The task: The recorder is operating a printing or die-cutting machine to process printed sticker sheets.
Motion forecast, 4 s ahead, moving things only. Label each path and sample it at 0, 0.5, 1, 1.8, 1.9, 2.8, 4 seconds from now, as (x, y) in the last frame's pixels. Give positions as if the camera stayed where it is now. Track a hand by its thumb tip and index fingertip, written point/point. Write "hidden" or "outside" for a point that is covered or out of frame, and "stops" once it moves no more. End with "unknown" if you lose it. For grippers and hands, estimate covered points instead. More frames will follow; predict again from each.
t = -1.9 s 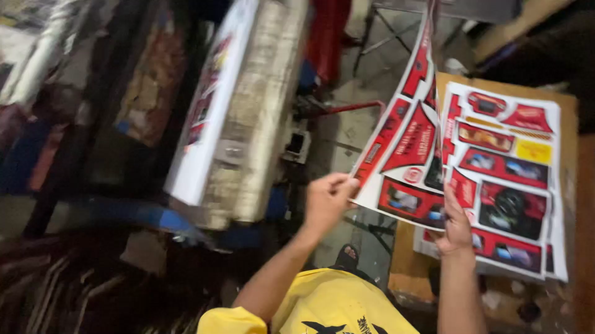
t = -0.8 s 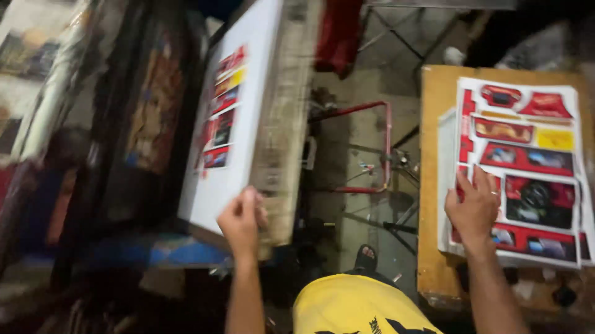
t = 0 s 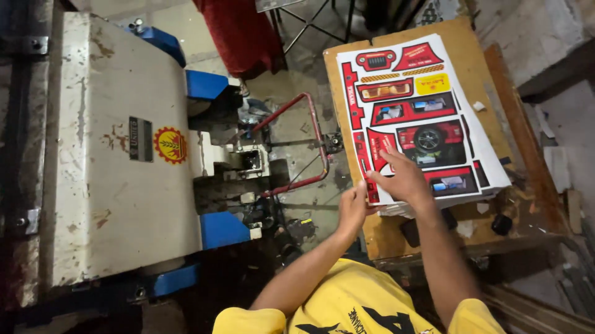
red car sticker sheet: (412, 123) (328, 135) (193, 134) hidden hidden hidden outside
red car sticker sheet: hidden (440, 118) (440, 118) (440, 118) (440, 118) (403, 115) outside
left hand: (366, 184)/(376, 192) (307, 186)/(314, 179) (172, 190)/(178, 192) (216, 228)/(225, 225) (283, 219)/(287, 217) (366, 166)/(365, 147) (145, 209)/(152, 207)
right hand: (373, 174)/(383, 150) (396, 172)/(387, 163) (232, 166)/(225, 149) (377, 172)/(394, 147) (377, 185)/(390, 155) (444, 173)/(437, 171) (285, 169)/(278, 156)

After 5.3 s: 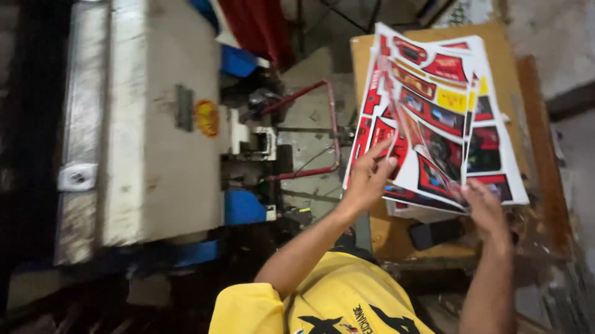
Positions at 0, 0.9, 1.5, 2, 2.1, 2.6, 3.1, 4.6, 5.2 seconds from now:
red car sticker sheet: (428, 121) (325, 166) (341, 220) (335, 208) (334, 210) (327, 141) (262, 105) hidden outside
red car sticker sheet: (377, 125) (389, 101) (468, 127) (448, 136) (443, 134) (456, 140) (456, 140) (436, 136) (298, 121)
left hand: (394, 162)/(395, 137) (278, 205)/(281, 190) (329, 217)/(333, 202) (329, 208)/(336, 193) (330, 204)/(336, 194) (312, 167)/(317, 149) (194, 171)/(198, 175) (386, 184)/(393, 187) (258, 180)/(265, 179)
right hand: (458, 188)/(469, 179) (368, 155)/(388, 123) (442, 184)/(453, 145) (467, 187)/(507, 172) (462, 191)/(496, 173) (356, 195)/(346, 190) (262, 162)/(276, 142) (442, 195)/(456, 173) (357, 168)/(349, 147)

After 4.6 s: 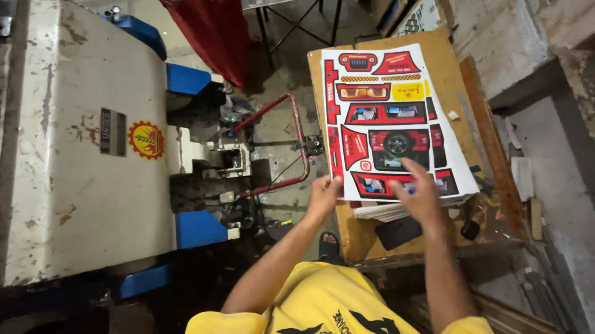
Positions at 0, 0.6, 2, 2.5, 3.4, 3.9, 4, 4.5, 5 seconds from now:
red car sticker sheet: (386, 125) (247, 124) hidden hidden outside outside outside hidden hidden
red car sticker sheet: (320, 169) (320, 169) (320, 169) (389, 123) (147, 143) (137, 140) outside stops
left hand: (340, 177)/(348, 180) (203, 187)/(212, 186) (332, 219)/(334, 216) (371, 182)/(376, 176) (161, 185)/(164, 187) (144, 194)/(141, 198) (127, 200)/(131, 197) (328, 209)/(332, 208) (380, 181)/(382, 178)
right hand: (390, 182)/(403, 159) (304, 165)/(296, 145) (360, 186)/(375, 161) (389, 168)/(394, 156) (230, 163)/(231, 143) (234, 163)/(224, 152) (278, 156)/(270, 143) (366, 184)/(375, 159) (397, 169)/(402, 156)

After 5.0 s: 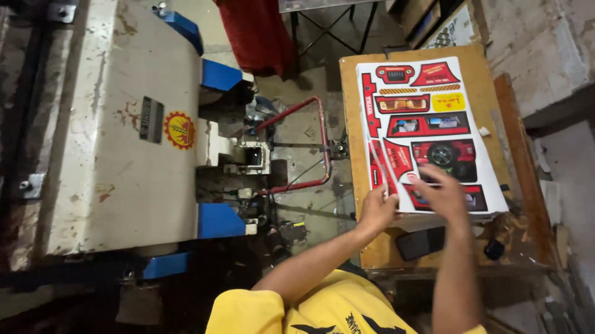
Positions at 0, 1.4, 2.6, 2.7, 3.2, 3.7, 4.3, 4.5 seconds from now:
red car sticker sheet: (420, 137) (174, 136) hidden hidden (166, 100) (166, 100) hidden hidden
red car sticker sheet: hidden (342, 144) (434, 129) (429, 128) (234, 107) (191, 135) hidden hidden
left hand: (395, 193)/(397, 190) (150, 191)/(148, 196) (403, 171)/(405, 162) (392, 163)/(392, 148) (210, 175)/(218, 181) (172, 185)/(168, 192) (293, 214)/(297, 212) (358, 216)/(360, 215)
right hand: (413, 182)/(420, 169) (243, 158)/(234, 145) (466, 185)/(487, 174) (469, 192)/(479, 186) (297, 156)/(296, 140) (242, 176)/(237, 159) (385, 189)/(403, 159) (389, 189)/(400, 166)

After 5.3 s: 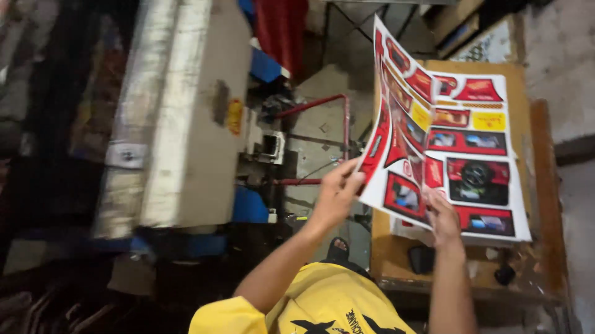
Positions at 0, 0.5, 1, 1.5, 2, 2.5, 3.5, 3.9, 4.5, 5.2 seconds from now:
red car sticker sheet: (402, 130) (255, 99) (223, 106) hidden hidden hidden outside stops
red car sticker sheet: (470, 156) (470, 156) (470, 156) (470, 156) (451, 153) (405, 132) (206, 107) hidden hidden (156, 43)
red car sticker sheet: hidden hidden hidden hidden hidden (463, 159) (463, 159) (463, 159) (462, 154) (307, 99)
left hand: (361, 174)/(369, 160) (201, 151)/(204, 157) (174, 161)/(160, 163) (335, 214)/(338, 210) (405, 199)/(414, 210) (358, 174)/(364, 159) (177, 159)/(172, 163) (298, 204)/(301, 202) (426, 202)/(427, 212) (252, 176)/(261, 182)
right hand: (432, 197)/(427, 189) (278, 136)/(283, 119) (285, 151)/(285, 126) (403, 207)/(427, 181) (413, 194)/(422, 179) (430, 204)/(432, 193) (289, 164)/(284, 147) (401, 202)/(422, 179) (442, 200)/(454, 181) (355, 169)/(354, 147)

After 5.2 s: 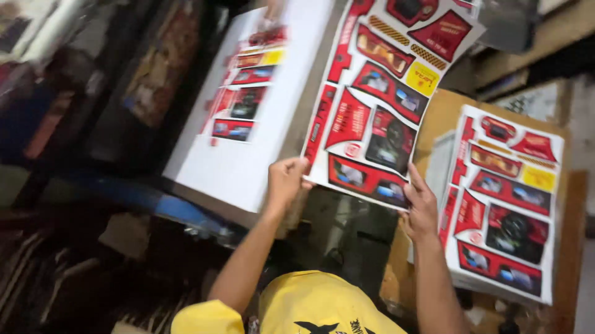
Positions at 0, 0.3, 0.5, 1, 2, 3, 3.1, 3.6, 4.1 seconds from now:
red car sticker sheet: (381, 102) (310, 98) (291, 95) outside outside outside outside hidden hidden
red car sticker sheet: (502, 199) (502, 199) (502, 199) (502, 199) (503, 210) (298, 102) (291, 99) hidden hidden
red car sticker sheet: hidden hidden hidden hidden (511, 223) (511, 223) (511, 223) (511, 223) (485, 207)
left hand: (305, 160)/(310, 168) (248, 128)/(250, 134) (236, 127)/(236, 132) (276, 177)/(282, 177) (470, 230)/(474, 217) (241, 135)/(239, 137) (231, 135)/(223, 137) (351, 216)/(355, 216) (455, 255)/(455, 266)
right hand: (406, 186)/(410, 164) (318, 156)/(329, 137) (309, 153)/(317, 136) (442, 229)/(463, 216) (516, 282)/(529, 281) (318, 154)/(321, 139) (327, 158)/(330, 143) (446, 245)/(476, 234) (466, 248)/(478, 237)

